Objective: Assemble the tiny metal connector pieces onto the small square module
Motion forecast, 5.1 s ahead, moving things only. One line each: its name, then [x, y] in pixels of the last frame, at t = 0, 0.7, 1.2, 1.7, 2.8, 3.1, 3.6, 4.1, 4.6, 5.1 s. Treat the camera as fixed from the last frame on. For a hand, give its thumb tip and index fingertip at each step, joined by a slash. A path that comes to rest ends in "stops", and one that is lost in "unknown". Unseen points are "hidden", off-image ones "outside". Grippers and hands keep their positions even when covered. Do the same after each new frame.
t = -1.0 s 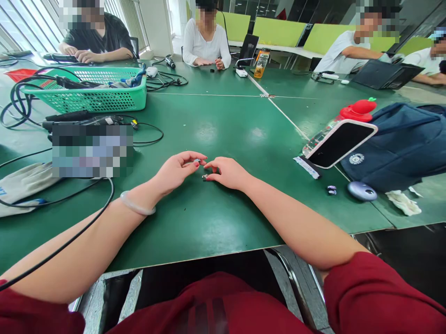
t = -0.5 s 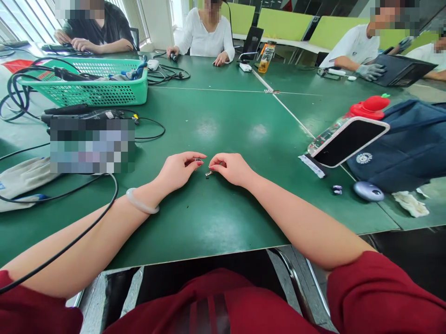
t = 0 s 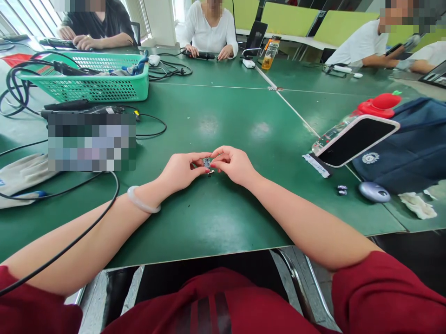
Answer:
tiny copper connector piece: hidden hidden [228, 175] [228, 175] [215, 172] [211, 171] hidden hidden hidden hidden
left hand: [209, 169]/[212, 156] [207, 168]/[211, 155] [204, 167]/[208, 159] [204, 167]/[208, 159] [206, 170]/[209, 163] [210, 175]/[207, 167] [213, 178]/[207, 171] [208, 174]/[203, 166] [208, 175]/[203, 168] [212, 179]/[208, 171]

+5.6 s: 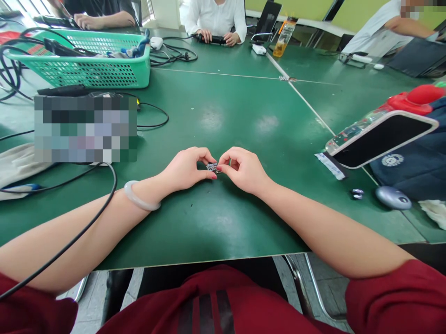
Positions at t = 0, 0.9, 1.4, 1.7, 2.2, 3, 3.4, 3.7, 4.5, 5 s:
small square module: [211, 167] [210, 163] [212, 158] [212, 159] [212, 161] [213, 166] [213, 167] [213, 161] hidden hidden
left hand: [217, 175]/[213, 166] [219, 173]/[209, 163] [219, 165]/[212, 158] [219, 166]/[213, 159] [219, 169]/[213, 161] [221, 175]/[214, 167] [221, 175]/[214, 167] [219, 169]/[215, 160] [177, 143]/[182, 137] [152, 139]/[154, 139]
right hand: [219, 167]/[220, 169] [217, 163]/[220, 168] [225, 158]/[217, 156] [220, 171]/[219, 172] [218, 172]/[219, 175] [223, 162]/[221, 166] [221, 163]/[218, 168] [221, 162]/[217, 160] [225, 153]/[227, 160] [236, 146]/[236, 154]

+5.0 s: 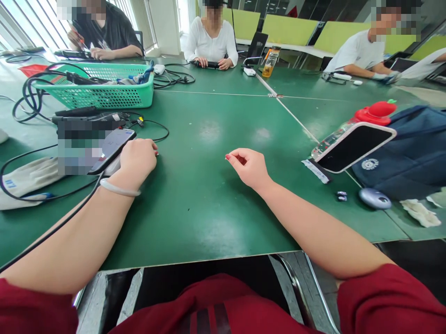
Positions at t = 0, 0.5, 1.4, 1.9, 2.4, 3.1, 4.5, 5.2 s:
left hand: [155, 151]/[156, 151] [183, 150]/[185, 146] [204, 163]/[209, 161] [210, 170]/[214, 160] [212, 174]/[216, 160] [210, 176]/[219, 160] [204, 167]/[207, 161] [212, 179]/[205, 170]
right hand: [228, 156]/[229, 163] [216, 171]/[216, 171] [215, 170]/[215, 172] [214, 166]/[215, 164] [214, 167]/[215, 157] [216, 169]/[212, 149] [209, 175]/[210, 178] [210, 169]/[208, 173]

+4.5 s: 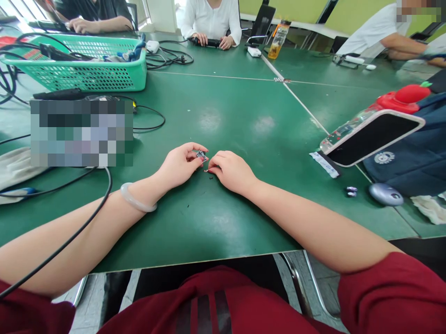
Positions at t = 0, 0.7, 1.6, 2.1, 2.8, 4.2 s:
small square module: [201, 155] [203, 165] [199, 160] [205, 165] [203, 162] [206, 159]
left hand: [203, 160]/[207, 153] [212, 173]/[205, 163] [202, 166]/[198, 159] [212, 173]/[202, 164] [206, 167]/[206, 159] [212, 166]/[207, 159]
right hand: [209, 168]/[210, 171] [210, 162]/[208, 167] [209, 166]/[210, 170] [211, 162]/[209, 167] [211, 173]/[212, 176] [220, 168]/[221, 173]

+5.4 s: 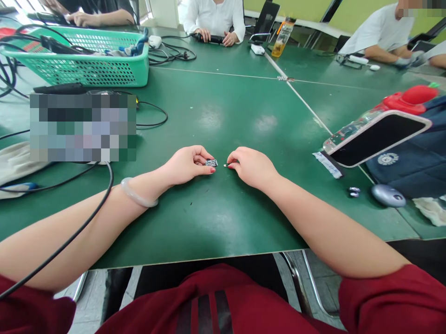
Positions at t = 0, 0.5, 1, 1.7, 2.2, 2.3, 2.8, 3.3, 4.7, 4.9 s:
small square module: [211, 163] [210, 166] [210, 165] [207, 158] hidden hidden hidden hidden [210, 158] [210, 154]
tiny silver connector strip: [226, 165] [214, 166] hidden hidden hidden hidden hidden hidden [223, 169] [223, 169]
left hand: [217, 172]/[212, 163] [218, 175]/[212, 166] [217, 173]/[212, 164] [216, 160]/[216, 153] [152, 142]/[153, 139] [152, 142]/[152, 139] [149, 132]/[150, 132] [166, 136]/[165, 137] [211, 155]/[218, 154] [212, 159]/[217, 150]
right hand: [231, 163]/[230, 167] [220, 163]/[217, 168] [218, 163]/[215, 164] [208, 164]/[215, 163] [233, 147]/[238, 156] [233, 148]/[238, 158] [232, 151]/[234, 159] [228, 155]/[228, 162] [221, 160]/[213, 161] [225, 152]/[218, 153]

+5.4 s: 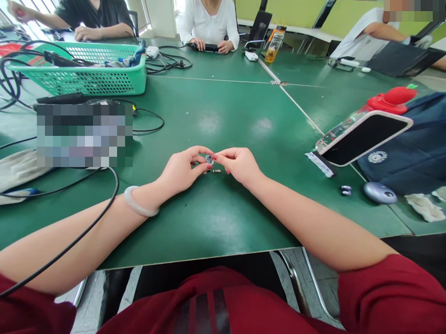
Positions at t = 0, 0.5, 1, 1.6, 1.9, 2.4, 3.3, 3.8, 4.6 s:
small square module: [208, 160] [206, 163] [202, 160] [202, 160] [202, 161] [203, 161] [205, 169] [204, 169] [200, 162]
left hand: [209, 164]/[210, 155] [212, 168]/[213, 150] [206, 165]/[208, 159] [205, 164]/[209, 157] [206, 164]/[208, 157] [205, 165]/[209, 158] [210, 175]/[206, 168] [209, 175]/[205, 169] [203, 168]/[200, 161]
right hand: [210, 154]/[211, 161] [206, 160]/[211, 165] [218, 169]/[219, 170] [221, 166]/[222, 170] [216, 170]/[213, 169] [215, 169]/[217, 170] [209, 168]/[209, 171] stops

